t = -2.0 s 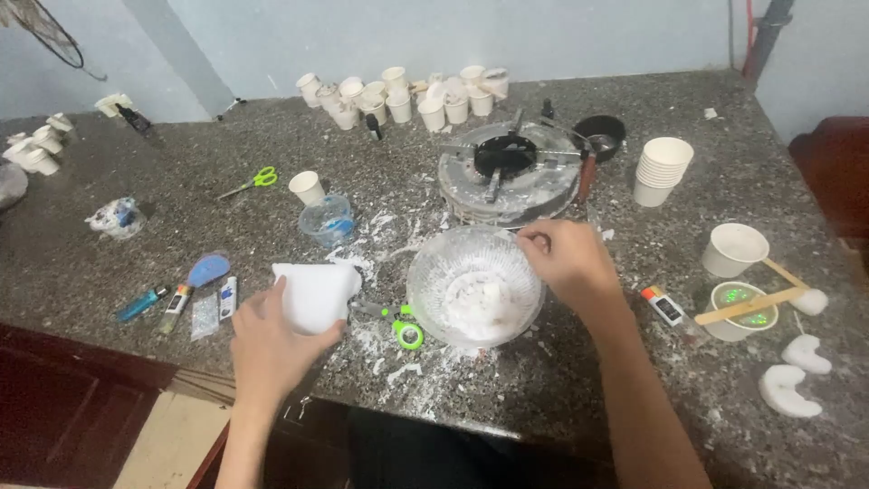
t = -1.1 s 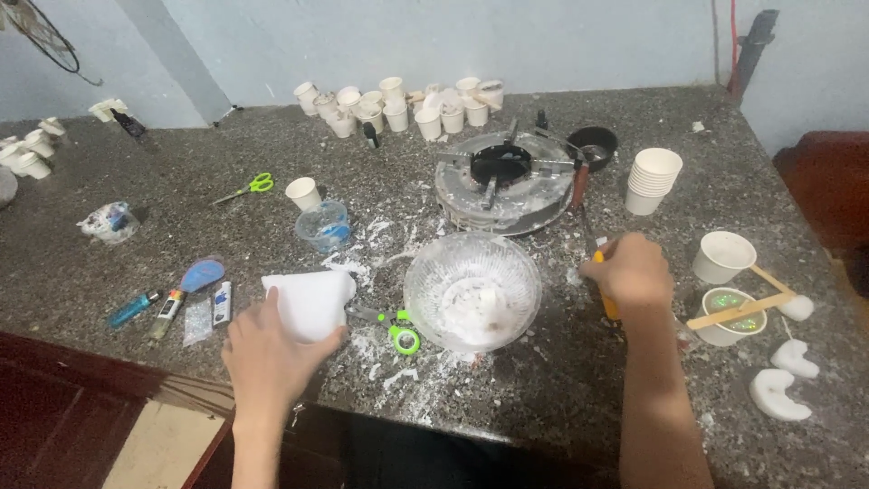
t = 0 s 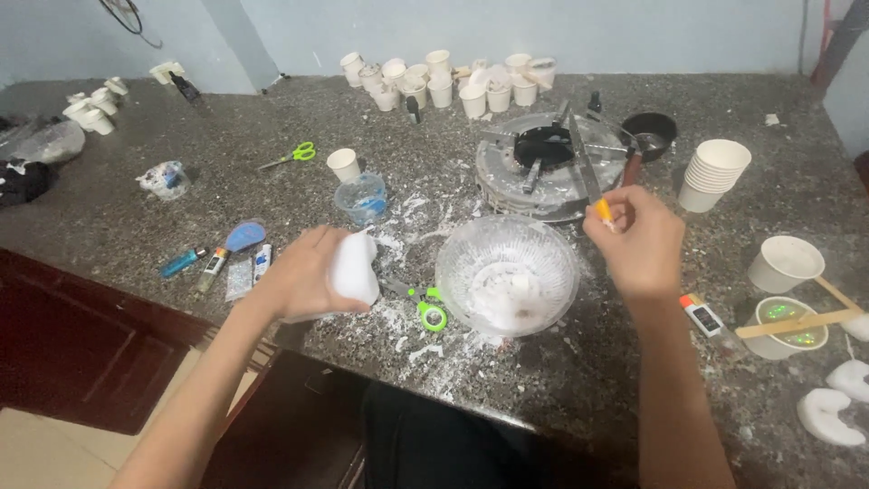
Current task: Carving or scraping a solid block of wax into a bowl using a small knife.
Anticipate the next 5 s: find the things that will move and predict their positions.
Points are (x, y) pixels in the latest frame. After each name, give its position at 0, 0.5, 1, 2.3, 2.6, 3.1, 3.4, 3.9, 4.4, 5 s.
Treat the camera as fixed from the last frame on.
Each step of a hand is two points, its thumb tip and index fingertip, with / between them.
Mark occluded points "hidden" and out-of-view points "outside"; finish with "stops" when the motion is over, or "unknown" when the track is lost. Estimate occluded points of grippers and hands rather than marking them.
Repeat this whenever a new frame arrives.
white wax block: (353, 269) (345, 219) (427, 212) (443, 223) (460, 221) (493, 212) (513, 215) (515, 219) (517, 230) (472, 216)
small knife with yellow-orange handle: (597, 198) (564, 215) (563, 217) (559, 218) (546, 230) (601, 198) (613, 205) (600, 204) (618, 199) (556, 227)
left hand: (371, 315)/(351, 239) (374, 250)/(312, 171) (374, 148)/(419, 143) (376, 171)/(429, 163) (389, 179)/(437, 177) (500, 257)/(460, 190) (516, 254)/(477, 203) (518, 253)/(495, 197) (514, 257)/(478, 209) (464, 236)/(456, 181)
right hand: (587, 216)/(605, 203) (561, 234)/(570, 224) (560, 239)/(567, 226) (534, 224)/(534, 263) (510, 244)/(521, 272) (561, 203)/(568, 238) (561, 196)/(564, 191) (551, 206)/(557, 184) (577, 189)/(584, 195) (530, 231)/(555, 246)

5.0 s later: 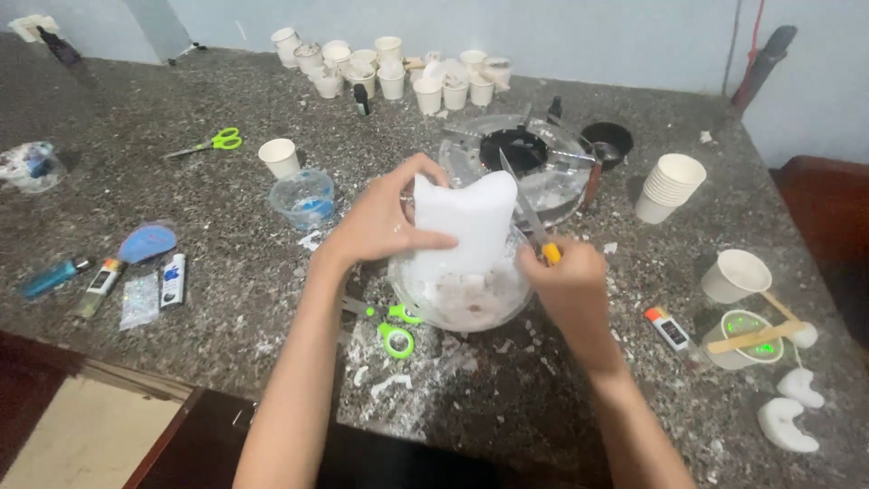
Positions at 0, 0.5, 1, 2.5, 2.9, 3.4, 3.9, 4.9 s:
white wax block: (463, 227) (407, 203) (401, 193) (411, 201) stops
small knife with yellow-orange handle: (543, 239) (499, 232) (517, 185) (439, 230) (444, 222) (434, 234) (437, 232) (458, 224)
clear bowl with wax shavings: (463, 269) (411, 255) (413, 234) (411, 242) stops
left hand: (453, 251)/(444, 186) (400, 208)/(394, 154) (399, 204)/(385, 161) (416, 241)/(436, 186) (417, 239)/(424, 208) (417, 246)/(435, 179) (417, 247)/(436, 187) (415, 243)/(423, 205)
right hand: (514, 242)/(540, 259) (476, 247)/(487, 278) (499, 178)/(508, 232) (425, 234)/(464, 182) (432, 231)/(462, 183) (419, 240)/(460, 188) (425, 238)/(461, 192) (443, 237)/(460, 192)

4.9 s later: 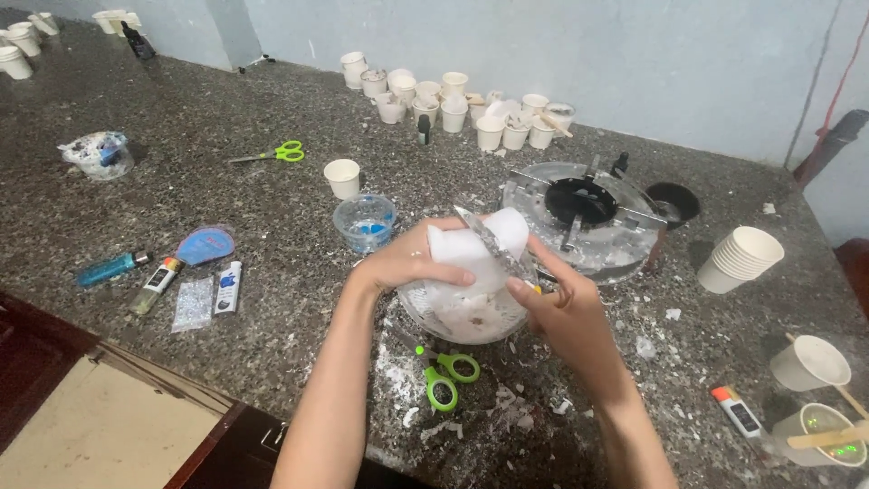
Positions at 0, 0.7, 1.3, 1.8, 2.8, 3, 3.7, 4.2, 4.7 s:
small knife with yellow-orange handle: (523, 276) (525, 274) (528, 273) (525, 269) (489, 284) (492, 284) (488, 284) (501, 280) (493, 281)
left hand: (484, 294)/(489, 253) (476, 277)/(482, 250) (475, 274)/(482, 248) (475, 277)/(492, 244) (467, 282)/(494, 233) (471, 280)/(494, 235) (467, 279)/(493, 229) (469, 287)/(474, 252) (477, 290)/(475, 259)
right hand: (509, 289)/(525, 242) (514, 290)/(521, 246) (516, 290)/(519, 250) (517, 282)/(527, 231) (481, 291)/(514, 245) (480, 291)/(514, 245) (478, 292)/(511, 244) (492, 290)/(517, 244) (485, 288)/(506, 245)

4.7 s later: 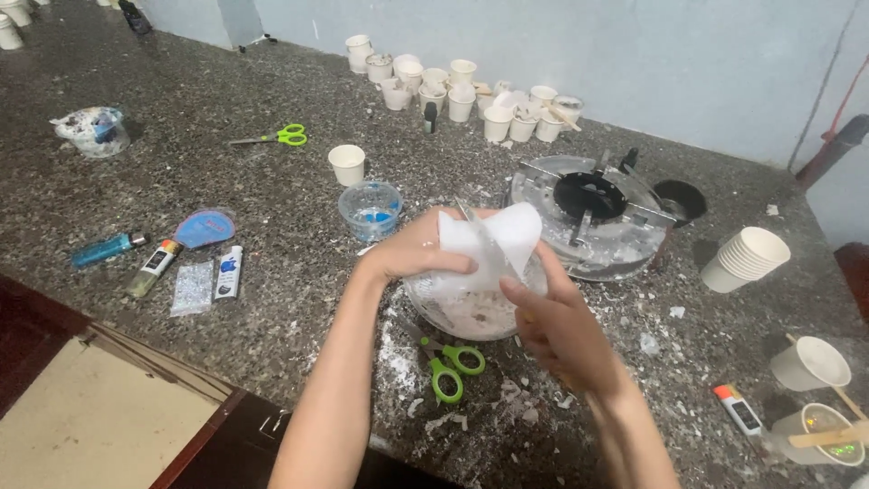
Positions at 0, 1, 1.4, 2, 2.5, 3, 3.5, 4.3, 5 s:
white wax block: (486, 247) (483, 251) (483, 255) (453, 251) (460, 245) (466, 249) stops
small knife with yellow-orange handle: (506, 274) (520, 275) (543, 259) (510, 238) (515, 239) (513, 266) (513, 266) (520, 262) (533, 253)
left hand: (490, 283)/(487, 252) (474, 212)/(491, 230) (465, 224)/(507, 216) (482, 239)/(485, 166) (475, 190)/(503, 177) (464, 228)/(496, 183) (458, 233)/(492, 196) (464, 227)/(496, 196) (482, 209)/(497, 198)
right hand: (500, 282)/(520, 238) (506, 304)/(533, 230) (536, 286)/(545, 245) (492, 256)/(504, 208) (519, 252)/(508, 225) (499, 266)/(530, 315) (502, 266)/(536, 320) (506, 263)/(545, 310) (517, 261)/(553, 303)

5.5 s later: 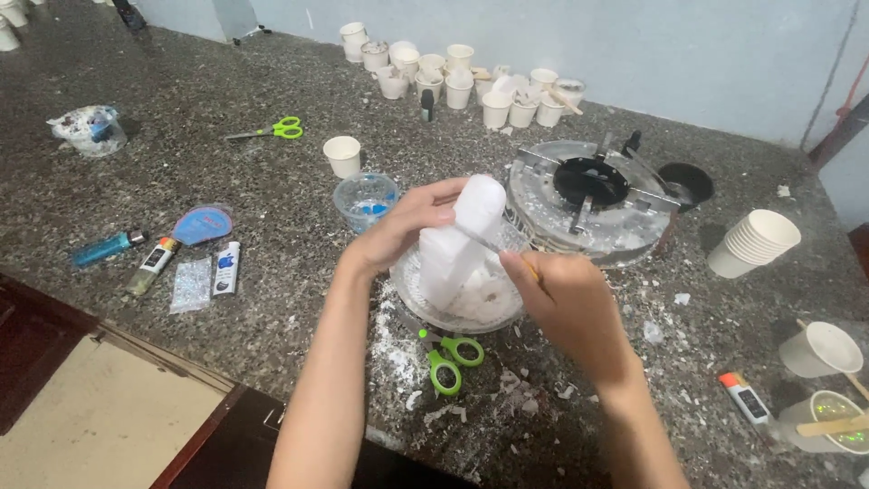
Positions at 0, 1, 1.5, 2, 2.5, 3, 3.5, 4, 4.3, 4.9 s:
small knife with yellow-orange handle: (512, 257) (500, 262) (500, 260) (502, 258) (504, 255) (509, 252) (518, 248) (507, 236) (500, 241) (504, 261)
left hand: (459, 213)/(488, 182) (446, 231)/(487, 173) (444, 230)/(486, 172) (447, 225)/(484, 169) (452, 222)/(482, 167) (458, 214)/(479, 167) (464, 212)/(474, 171) (466, 186)/(475, 179) (467, 181)/(476, 185) (453, 237)/(487, 192)
right hand: (498, 260)/(536, 305) (496, 260)/(527, 320) (494, 259)/(532, 316) (493, 261)/(534, 308) (493, 261)/(535, 302) (498, 258)/(538, 300) (501, 254)/(543, 292) (496, 246)/(531, 285) (492, 253)/(527, 295) (497, 265)/(531, 320)

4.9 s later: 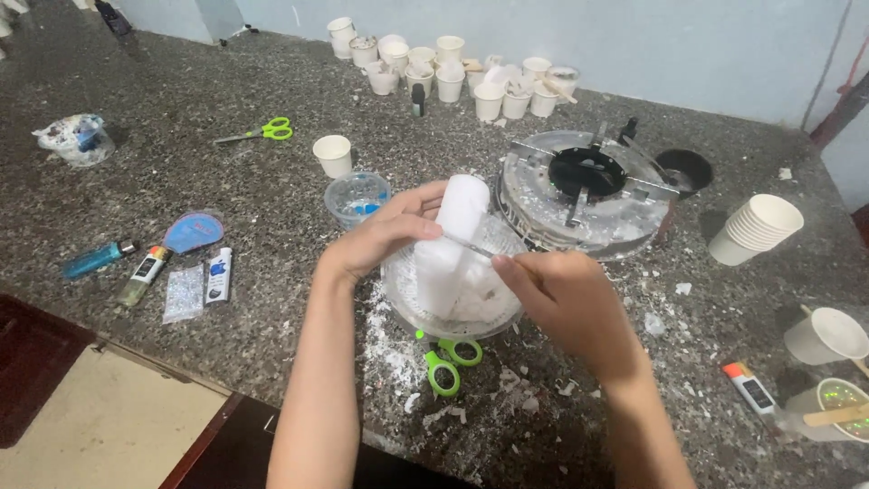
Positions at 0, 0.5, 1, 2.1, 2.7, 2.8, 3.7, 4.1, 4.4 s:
small knife with yellow-orange handle: (498, 258) (504, 254) (507, 249) (500, 227) (501, 230) (495, 227) (494, 250) (490, 260) (488, 260)
left hand: (444, 237)/(479, 188) (447, 232)/(473, 183) (450, 222)/(465, 180) (447, 194)/(460, 195) (454, 179)/(465, 204) (448, 172)/(468, 193) (433, 215)/(471, 167) (441, 231)/(476, 182) (437, 232)/(479, 186)
right hand: (492, 263)/(529, 317) (494, 262)/(533, 306) (496, 257)/(539, 300) (482, 238)/(523, 270) (485, 240)/(525, 271) (475, 238)/(514, 268) (492, 254)/(511, 302) (485, 265)/(511, 314) (482, 263)/(516, 312)

